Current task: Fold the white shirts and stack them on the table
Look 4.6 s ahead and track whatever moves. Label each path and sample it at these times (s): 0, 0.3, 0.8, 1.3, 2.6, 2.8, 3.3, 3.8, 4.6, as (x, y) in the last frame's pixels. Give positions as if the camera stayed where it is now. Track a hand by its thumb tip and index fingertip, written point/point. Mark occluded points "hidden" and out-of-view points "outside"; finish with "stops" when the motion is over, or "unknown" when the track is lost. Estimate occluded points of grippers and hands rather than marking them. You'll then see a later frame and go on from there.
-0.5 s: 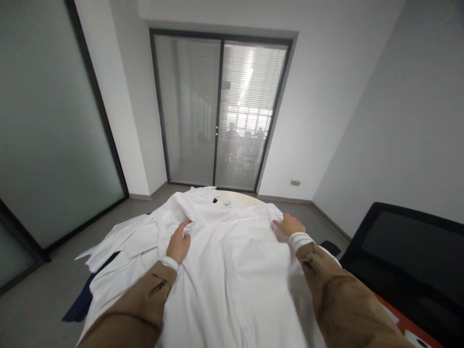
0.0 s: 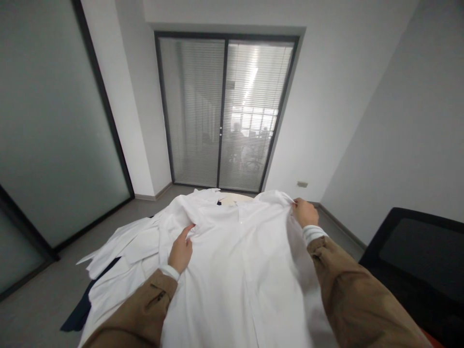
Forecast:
white button-up shirt: (239, 263) (238, 265) (243, 269) (242, 273) (240, 275) stops
left hand: (189, 239)/(194, 225) (193, 239)/(195, 224) (180, 232)/(176, 220) (152, 218)/(159, 210) (185, 237)/(188, 231) (183, 237)/(186, 231) (185, 237)/(185, 230) (183, 238)/(186, 231) (185, 240)/(188, 227)
right hand: (294, 206)/(294, 204) (275, 222)/(277, 211) (221, 251)/(228, 237) (224, 255)/(228, 239) unknown

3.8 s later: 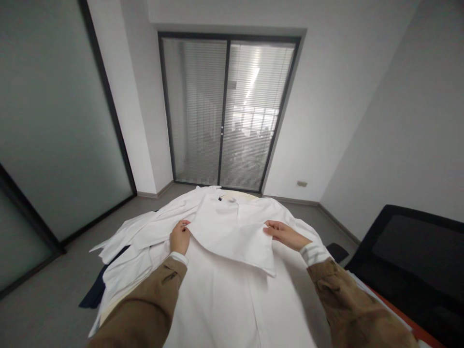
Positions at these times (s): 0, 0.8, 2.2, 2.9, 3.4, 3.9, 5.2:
white button-up shirt: (239, 265) (240, 265) (230, 252) (226, 251) (227, 253) (235, 256) (242, 265)
left hand: (188, 229)/(190, 223) (189, 231)/(192, 219) (192, 229)/(200, 218) (190, 228)/(199, 219) (195, 231)/(197, 220) (189, 232)/(194, 222) (196, 230)/(198, 222)
right hand: (263, 230)/(264, 234) (278, 266)/(282, 264) (213, 203)/(214, 200) (209, 198)/(212, 189) (216, 207)/(218, 199) (251, 242)/(259, 242) (290, 270)/(293, 266)

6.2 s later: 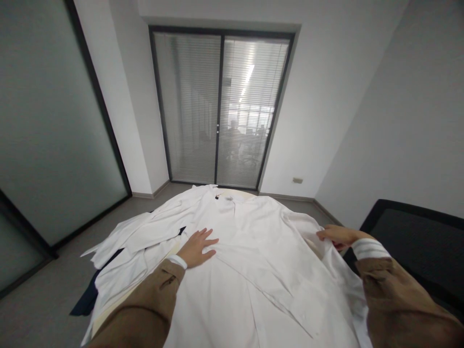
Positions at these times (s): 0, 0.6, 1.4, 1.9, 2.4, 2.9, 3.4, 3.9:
left hand: (214, 252)/(218, 241) (214, 252)/(218, 241) (214, 252)/(218, 241) (214, 251)/(218, 241) (223, 286)/(231, 249) (224, 264)/(229, 262) (206, 233)/(205, 230) (209, 249)/(214, 253)

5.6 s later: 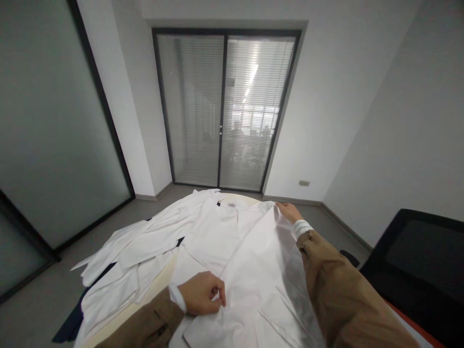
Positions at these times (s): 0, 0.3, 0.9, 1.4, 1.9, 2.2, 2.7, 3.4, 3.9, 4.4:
white button-up shirt: (239, 269) (238, 262) (238, 260) (238, 259) (239, 263) (240, 265) (242, 274) (243, 285) stops
left hand: (216, 304)/(223, 306) (216, 303)/(223, 306) (217, 300)/(225, 302) (215, 297)/(224, 306) (218, 290)/(223, 297) (221, 292)/(222, 291) (221, 292)/(222, 287) (207, 323)/(219, 282) (209, 318)/(219, 286) (211, 313)/(218, 289)
right hand: (277, 203)/(280, 206) (272, 203)/(273, 203) (276, 199)/(276, 196) (272, 207)/(275, 207) (280, 212)/(281, 212) (280, 220)/(284, 223) (298, 237)/(293, 229) (290, 264)/(303, 271) (308, 297)/(316, 298) (306, 295)/(310, 288)

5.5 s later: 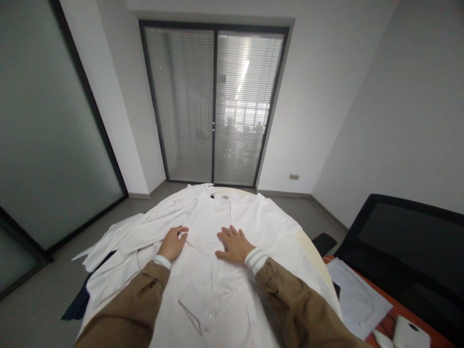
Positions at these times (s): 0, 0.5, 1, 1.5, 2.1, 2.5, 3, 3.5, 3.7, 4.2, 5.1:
white button-up shirt: (233, 265) (239, 270) (243, 264) (245, 266) (249, 266) (250, 265) (249, 265) (247, 264) (246, 262) (247, 262) (234, 246)
left hand: (185, 233)/(187, 229) (199, 230)/(203, 219) (226, 238)/(222, 232) (215, 288)/(220, 268) (242, 292)/(244, 291) (249, 289)/(249, 288) (250, 330)/(259, 308) outside/(264, 332) (266, 344)/(265, 336) (237, 285)/(244, 262) (227, 252)/(229, 234)
right hand: (215, 256)/(216, 234) (212, 257)/(212, 239) (221, 224)/(220, 228) (224, 236)/(222, 229) (231, 235)/(232, 221) (234, 231)/(233, 222) (235, 232)/(232, 223) (235, 231)/(232, 223) (235, 232)/(232, 222) (236, 235)/(230, 225) (212, 199)/(212, 196)

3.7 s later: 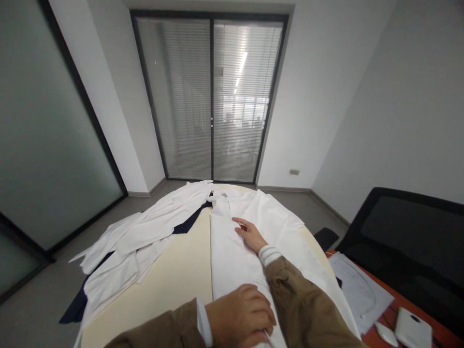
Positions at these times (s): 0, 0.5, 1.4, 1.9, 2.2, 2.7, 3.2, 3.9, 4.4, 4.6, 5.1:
white button-up shirt: (248, 261) (248, 261) (235, 244) (233, 239) (233, 239) (233, 237) (232, 237) (234, 238) (244, 245) (246, 248) (251, 257)
left hand: (270, 347)/(269, 338) (238, 285)/(246, 261) (227, 250)/(229, 232) (228, 249)/(228, 230) (229, 248)/(229, 230) (231, 253)/(234, 232) (230, 254)/(233, 232) (229, 248)/(234, 232) (229, 255)/(237, 237) (231, 255)/(236, 238) (244, 302)/(249, 265)
right hand: (235, 229)/(232, 220) (237, 233)/(231, 223) (211, 196)/(212, 193) (215, 189)/(215, 190) (220, 190)/(225, 190) (214, 191)/(217, 191) (210, 197)/(212, 196) (221, 198)/(220, 193) (229, 211)/(226, 204) (227, 214)/(225, 210) (232, 230)/(230, 220)

